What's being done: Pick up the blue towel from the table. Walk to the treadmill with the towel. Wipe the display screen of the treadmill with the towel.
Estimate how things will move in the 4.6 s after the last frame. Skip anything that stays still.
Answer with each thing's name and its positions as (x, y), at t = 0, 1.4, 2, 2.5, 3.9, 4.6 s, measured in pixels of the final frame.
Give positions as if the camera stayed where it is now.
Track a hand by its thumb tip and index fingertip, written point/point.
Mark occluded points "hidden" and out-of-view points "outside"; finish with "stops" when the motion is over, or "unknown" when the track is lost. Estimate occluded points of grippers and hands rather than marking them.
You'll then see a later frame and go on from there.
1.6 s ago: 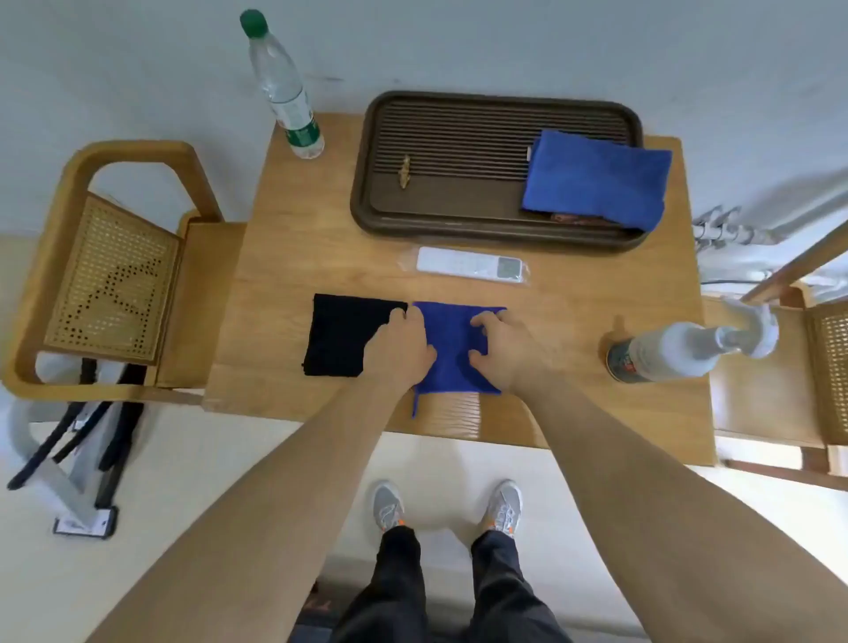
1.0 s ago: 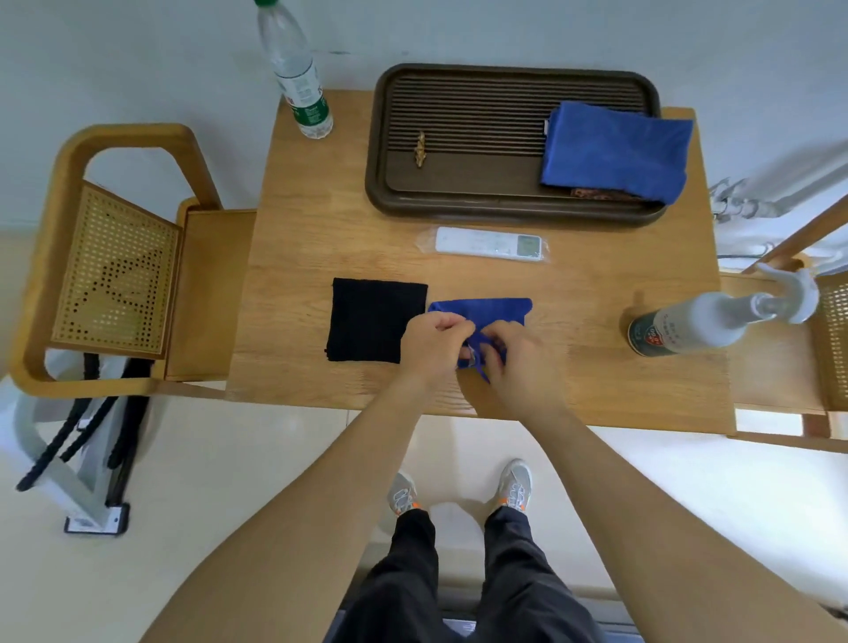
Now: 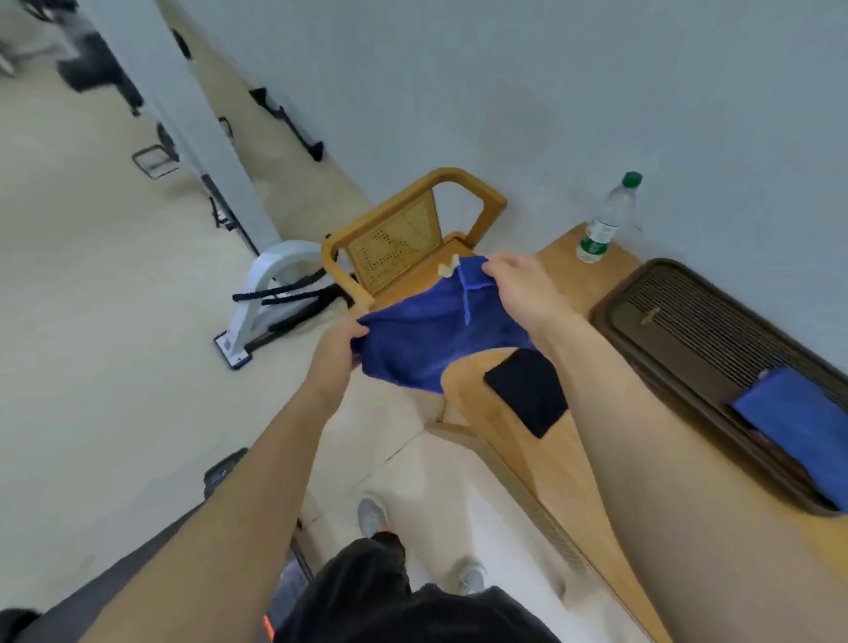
blue towel with hanging loop: (435, 331) outside outside hidden hidden hidden
left hand: (367, 337)/(379, 336) outside outside unknown
right hand: (489, 263)/(495, 278) outside outside unknown

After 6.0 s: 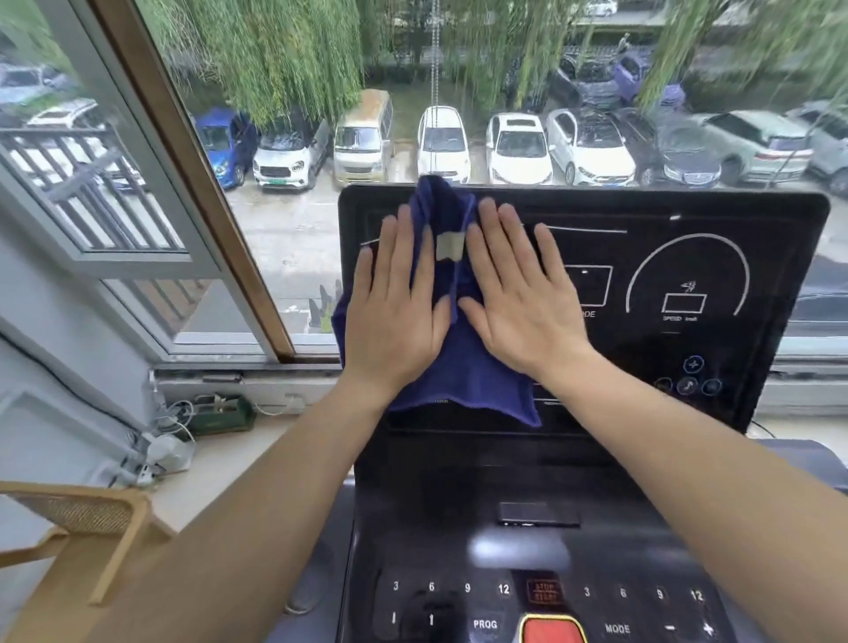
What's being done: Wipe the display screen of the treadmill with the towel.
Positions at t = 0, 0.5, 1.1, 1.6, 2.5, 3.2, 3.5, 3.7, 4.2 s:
blue towel with hanging loop: (453, 331) (489, 333) (522, 369) (694, 332) (633, 423) (655, 394) (657, 389) (664, 394) (669, 286)
left hand: (443, 292)/(420, 227) (475, 290)/(452, 233) (512, 346)/(510, 291) (696, 314)/(712, 247) (633, 397)/(663, 353) (667, 363)/(691, 341) (669, 394)/(676, 373) (650, 384)/(690, 348) (655, 290)/(681, 226)
right hand: (465, 292)/(481, 221) (494, 299)/(512, 226) (533, 360)/(566, 299) (709, 308)/(774, 250) (640, 390)/(688, 345) (689, 377)/(680, 373) (637, 413)/(681, 379) (663, 382)/(715, 354) (667, 299)/(724, 241)

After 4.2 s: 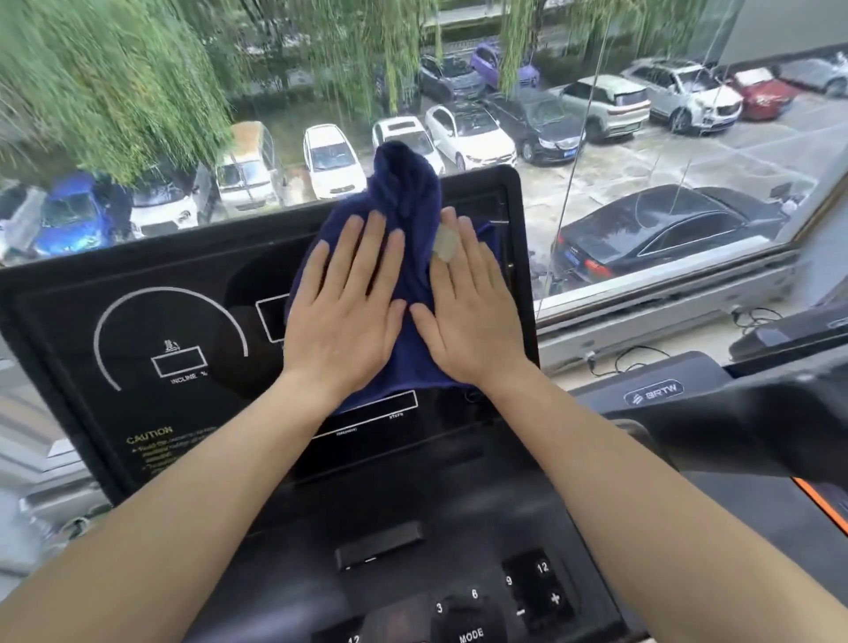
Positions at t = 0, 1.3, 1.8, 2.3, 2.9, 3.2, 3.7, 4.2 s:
blue towel with hanging loop: (408, 285) (160, 413) (161, 397) (397, 402) (255, 286) (163, 342) (432, 323) (342, 395)
left hand: (396, 293)/(386, 227) (172, 433)/(126, 382) (170, 417)/(111, 365) (389, 422)/(370, 365) (246, 303)/(213, 244) (174, 345)/(102, 293) (413, 321)/(423, 277) (306, 345)/(321, 316)
right hand: (417, 297)/(444, 228) (178, 429)/(158, 359) (179, 413)/(167, 343) (411, 411)/(422, 348) (259, 287)/(265, 211) (180, 347)/(151, 273) (438, 334)/(467, 273) (325, 425)/(354, 334)

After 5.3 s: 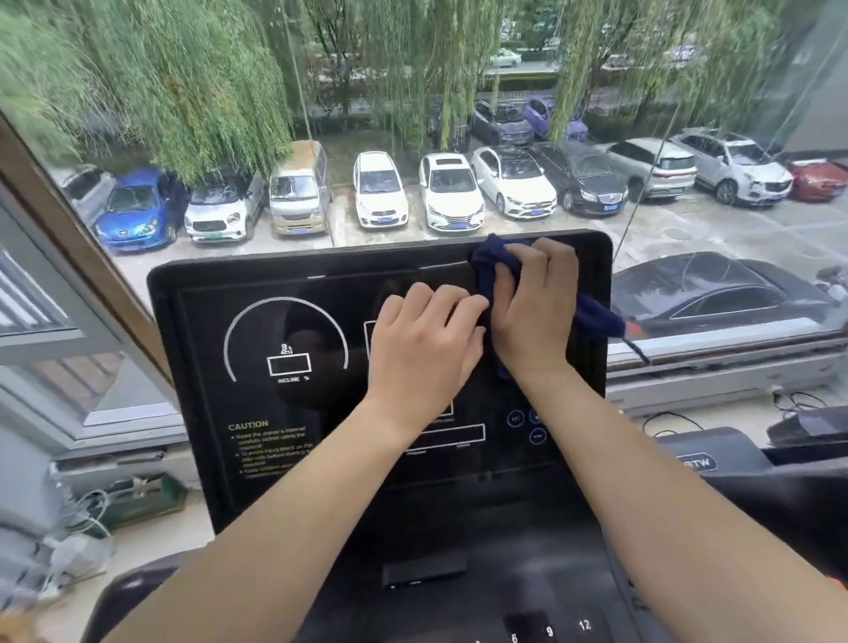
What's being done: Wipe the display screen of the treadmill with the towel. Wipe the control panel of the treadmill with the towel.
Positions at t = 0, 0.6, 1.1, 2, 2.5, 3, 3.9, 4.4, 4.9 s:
blue towel with hanging loop: (519, 281) (221, 405) outside outside outside (294, 620) outside (570, 625) (557, 595)
left hand: (471, 320)/(470, 304) (239, 423)/(195, 389) outside (273, 553)/(263, 561) outside outside/(281, 594) outside outside/(564, 590) (561, 631)/(552, 572)
right hand: (507, 259)/(516, 248) (232, 368)/(229, 358) (389, 563)/(369, 568) (321, 628)/(341, 632) outside outside/(309, 596) outside outside/(585, 612) outside/(575, 588)

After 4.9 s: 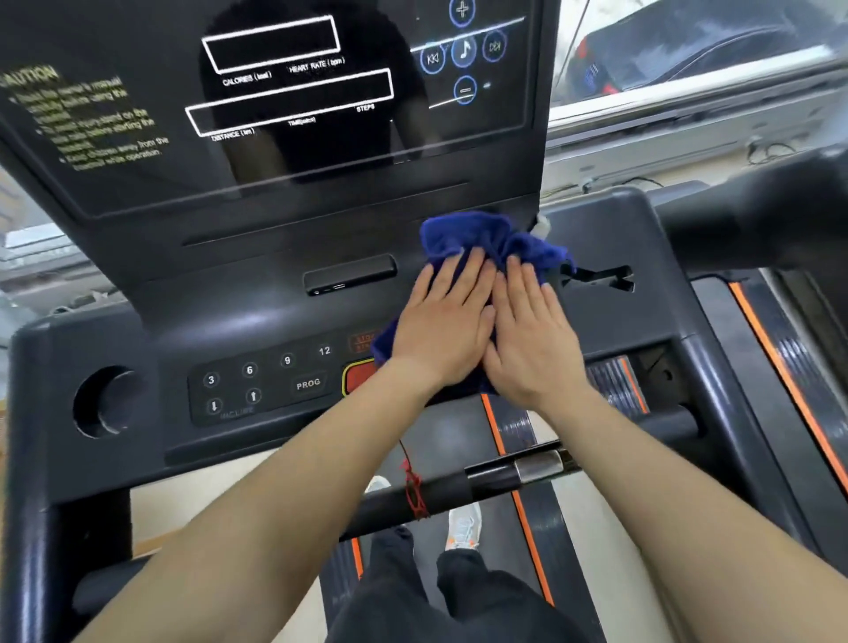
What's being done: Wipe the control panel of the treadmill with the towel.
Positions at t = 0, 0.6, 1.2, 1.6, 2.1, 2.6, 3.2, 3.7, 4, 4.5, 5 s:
blue towel with hanging loop: (488, 281) (289, 332) (495, 304) (425, 351) (504, 323) (478, 337) (293, 371) (334, 359) (519, 334) (370, 338) (287, 405)
left hand: (488, 306)/(485, 264) (279, 389)/(274, 344) (503, 346)/(498, 299) (391, 409)/(416, 380) (485, 329)/(502, 292) (463, 358)/(463, 321) (278, 398)/(284, 359) (319, 378)/(319, 342) (509, 355)/(513, 307) (350, 351)/(353, 312) (242, 441)/(234, 424)
right hand: (490, 324)/(508, 276) (285, 403)/(296, 334) (503, 358)/(520, 307) (443, 395)/(431, 383) (516, 323)/(524, 284) (484, 348)/(495, 305) (291, 391)/(296, 332) (336, 369)/(339, 314) (523, 361)/(536, 316) (371, 350)/(374, 295) (274, 449)/(253, 415)

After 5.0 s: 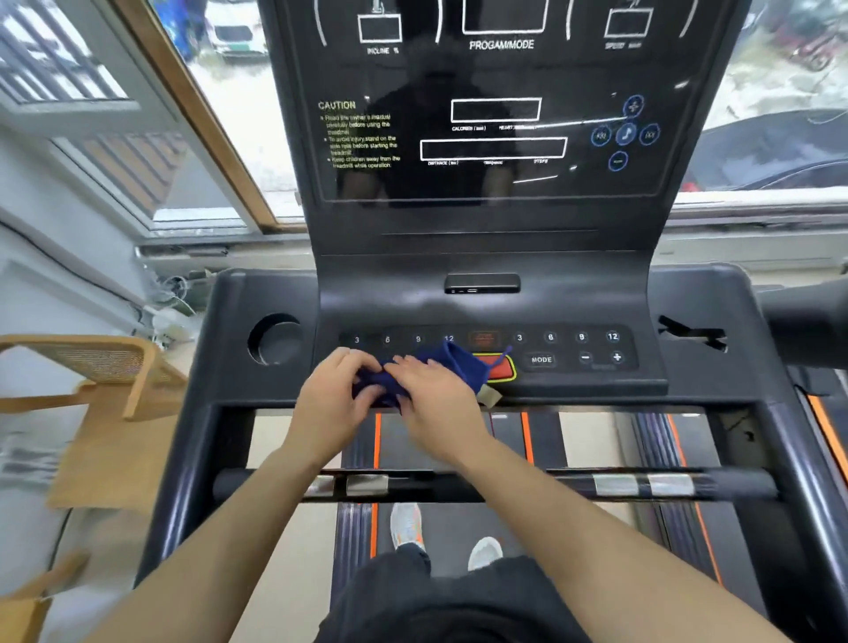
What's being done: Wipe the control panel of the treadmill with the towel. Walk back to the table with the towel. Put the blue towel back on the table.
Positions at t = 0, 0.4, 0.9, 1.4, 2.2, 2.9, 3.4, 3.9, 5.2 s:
blue towel with hanging loop: (417, 371) (465, 442) outside outside hidden hidden hidden hidden outside
left hand: (377, 391)/(378, 374) (421, 387)/(430, 401) (377, 584)/(396, 590) outside unknown
right hand: (399, 404)/(388, 372) (470, 407)/(464, 412) (424, 604)/(420, 612) outside unknown

